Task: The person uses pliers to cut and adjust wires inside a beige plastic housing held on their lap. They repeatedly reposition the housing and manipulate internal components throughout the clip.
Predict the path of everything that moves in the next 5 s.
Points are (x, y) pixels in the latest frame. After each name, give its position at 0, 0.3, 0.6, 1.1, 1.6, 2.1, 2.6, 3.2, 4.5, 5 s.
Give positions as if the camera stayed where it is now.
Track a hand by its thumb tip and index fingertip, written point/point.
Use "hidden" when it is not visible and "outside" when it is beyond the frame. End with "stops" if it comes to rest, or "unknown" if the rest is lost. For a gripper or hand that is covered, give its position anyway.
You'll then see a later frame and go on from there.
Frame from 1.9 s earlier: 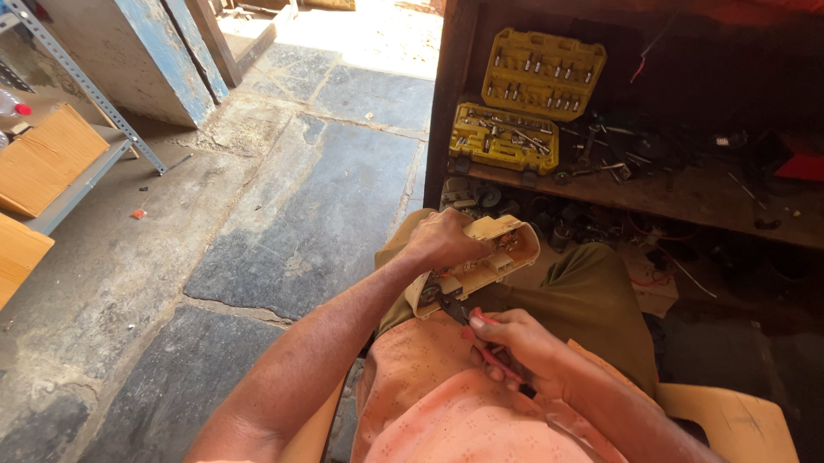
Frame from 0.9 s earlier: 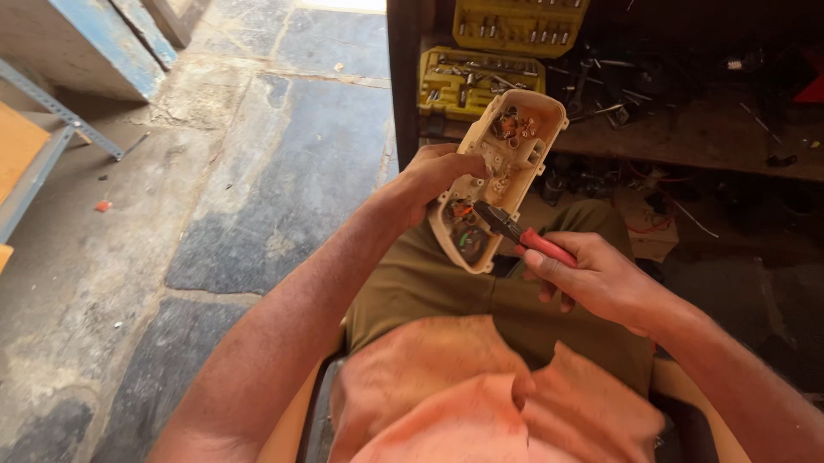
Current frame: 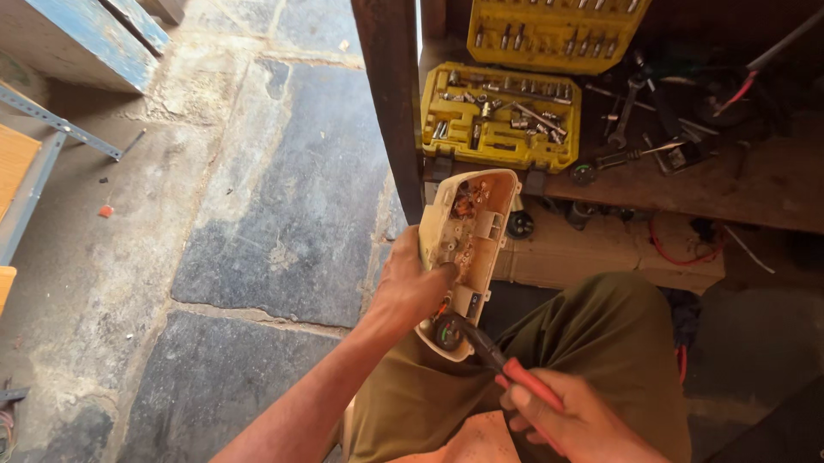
red-handled pliers: (510, 369) (518, 369) (504, 368) (505, 364) (500, 358) (501, 357) (500, 364) (491, 362) stops
left hand: (451, 265)/(428, 236) (465, 252)/(434, 225) (481, 255)/(442, 231) (476, 269)/(446, 228) (469, 268)/(446, 239) (470, 269)/(449, 234) (470, 272)/(449, 237) (464, 267)/(445, 240) (458, 267)/(440, 247) (455, 264)/(440, 243)
right hand: (511, 389)/(510, 388) (525, 385)/(522, 385) (506, 386)/(502, 385) (503, 383)/(511, 388) (498, 376)/(512, 399) (499, 376)/(513, 397) (499, 370)/(500, 394) (486, 371)/(502, 401) (488, 381)/(497, 387) (487, 375)/(494, 394)

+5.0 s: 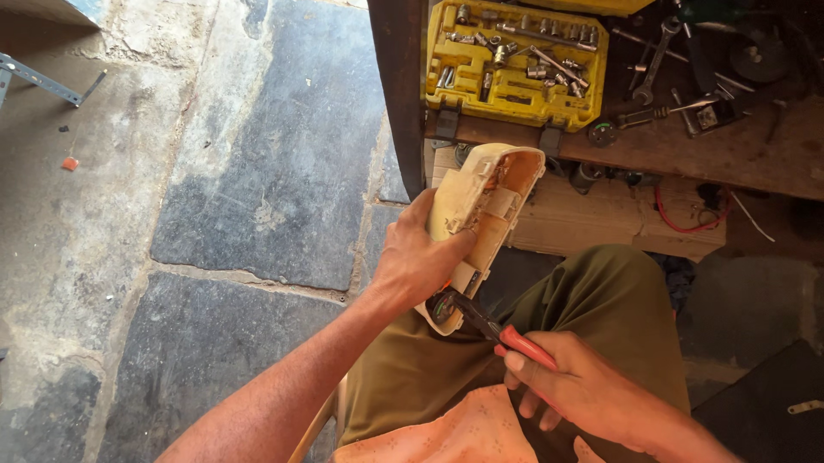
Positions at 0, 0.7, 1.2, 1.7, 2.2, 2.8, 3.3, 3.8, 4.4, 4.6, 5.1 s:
beige plastic housing: (479, 225) (479, 223) (482, 228) (485, 230) (474, 227) (486, 235) stops
red-handled pliers: (507, 338) (506, 341) (503, 343) (500, 341) (504, 341) (501, 351) (497, 348) (496, 349) (494, 349) (493, 353) (496, 357)
left hand: (468, 234)/(449, 207) (472, 238)/(446, 199) (479, 241)/(455, 203) (484, 241)/(458, 206) (466, 237)/(448, 203) (483, 252)/(454, 202) (482, 252)/(457, 207) (483, 255)/(460, 212) (483, 252)/(459, 214) (486, 256)/(459, 214) (475, 256)/(451, 201)
right hand: (500, 356)/(505, 375) (508, 350)/(499, 358) (506, 342)/(508, 335) (491, 357)/(489, 368) (504, 365)/(497, 361) (499, 367)/(491, 381) (492, 360)/(504, 387) (489, 362)/(494, 381) (497, 363)/(497, 358) (506, 369)/(501, 332) (500, 369)/(492, 381)

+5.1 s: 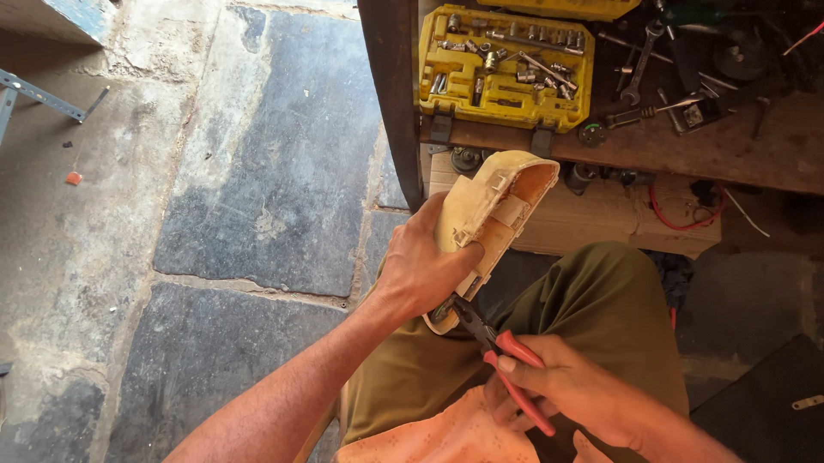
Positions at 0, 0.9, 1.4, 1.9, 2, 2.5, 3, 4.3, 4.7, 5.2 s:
beige plastic housing: (487, 231) (488, 236) (490, 237) (479, 228) (480, 229) (485, 232) (467, 220) (460, 206) (449, 197) (456, 202)
left hand: (474, 248)/(449, 197) (480, 252)/(462, 209) (482, 253)/(460, 207) (469, 242)/(446, 200) (468, 244)/(446, 201) (474, 250)/(450, 200) (455, 235)/(435, 192) (442, 227)/(436, 193) (435, 223)/(427, 188) (456, 219)/(426, 178)
right hand: (502, 360)/(495, 373) (491, 364)/(486, 375) (515, 369)/(506, 345) (500, 368)/(491, 355) (498, 370)/(485, 361) (496, 368)/(492, 379) (515, 357)/(502, 318) (496, 350)/(480, 371) (498, 353)/(495, 377) (526, 361)/(507, 315)

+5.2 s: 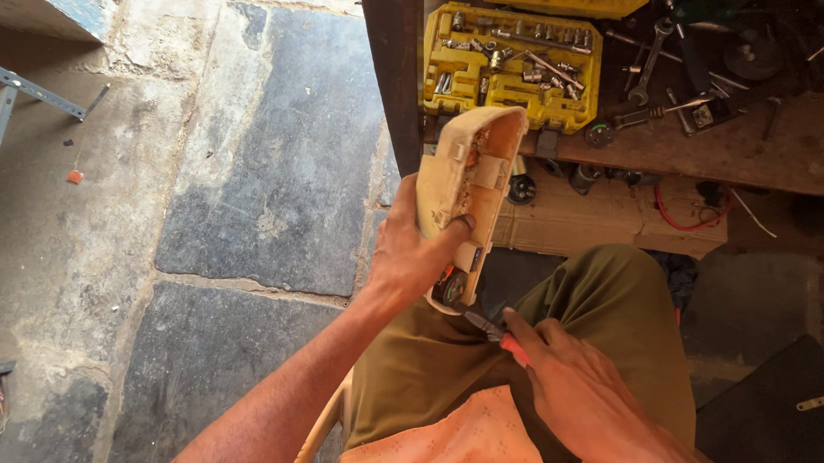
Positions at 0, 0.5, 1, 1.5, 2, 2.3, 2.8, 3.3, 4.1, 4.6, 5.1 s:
beige plastic housing: (465, 203) (465, 206) (464, 208) (462, 208) (461, 207) (462, 207) (464, 210) (467, 213) (467, 212) (474, 215) (478, 217)
right hand: (535, 365)/(515, 317) (536, 349)/(526, 294) (509, 348)/(531, 309) (538, 368)/(528, 329) (532, 365)/(526, 320) (531, 365)/(526, 323) (508, 359)/(522, 334) (512, 356)/(533, 342) (505, 358)/(539, 354) (507, 359)/(541, 375) (511, 360)/(553, 383)

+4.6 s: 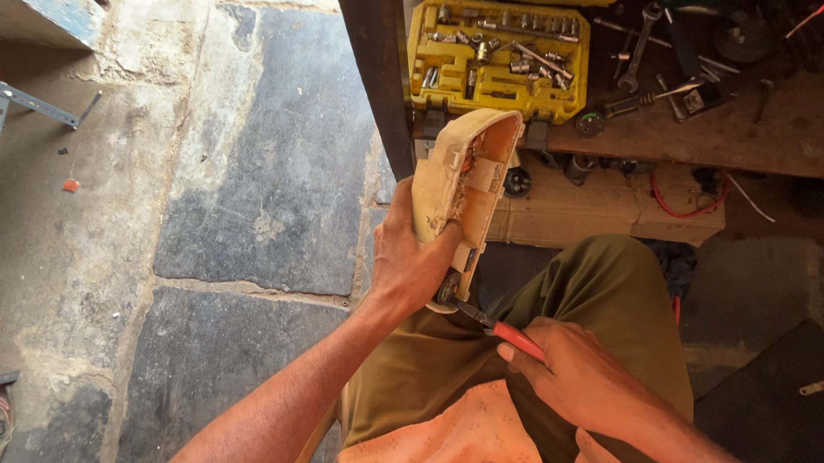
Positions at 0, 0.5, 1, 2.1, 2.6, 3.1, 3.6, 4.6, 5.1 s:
right hand: (500, 349)/(534, 364) (504, 349)/(547, 372) (498, 350)/(536, 335) (504, 353)/(548, 375) (498, 352)/(528, 369) (497, 350)/(528, 333) (511, 350)/(525, 329) (508, 352)/(511, 333) (502, 345)/(534, 318)

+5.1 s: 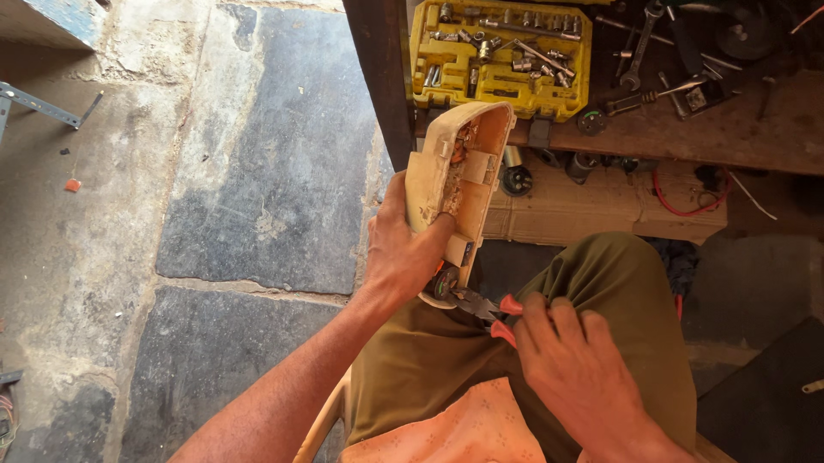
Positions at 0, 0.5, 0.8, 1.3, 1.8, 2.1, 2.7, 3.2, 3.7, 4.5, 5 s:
red-handled pliers: (502, 318) (504, 334) (502, 336) (503, 329) (503, 328) (497, 340) (495, 337) (498, 332) (495, 334) (501, 332) (501, 326)
right hand: (508, 339)/(540, 312) (505, 348)/(505, 366) (508, 333)/(500, 362) (496, 342)/(530, 369) (513, 351)/(529, 346) (503, 343)/(493, 372) (506, 333)/(495, 365) (497, 345)/(490, 338) (502, 357)/(507, 333) (512, 358)/(512, 332) (508, 352)/(536, 335)

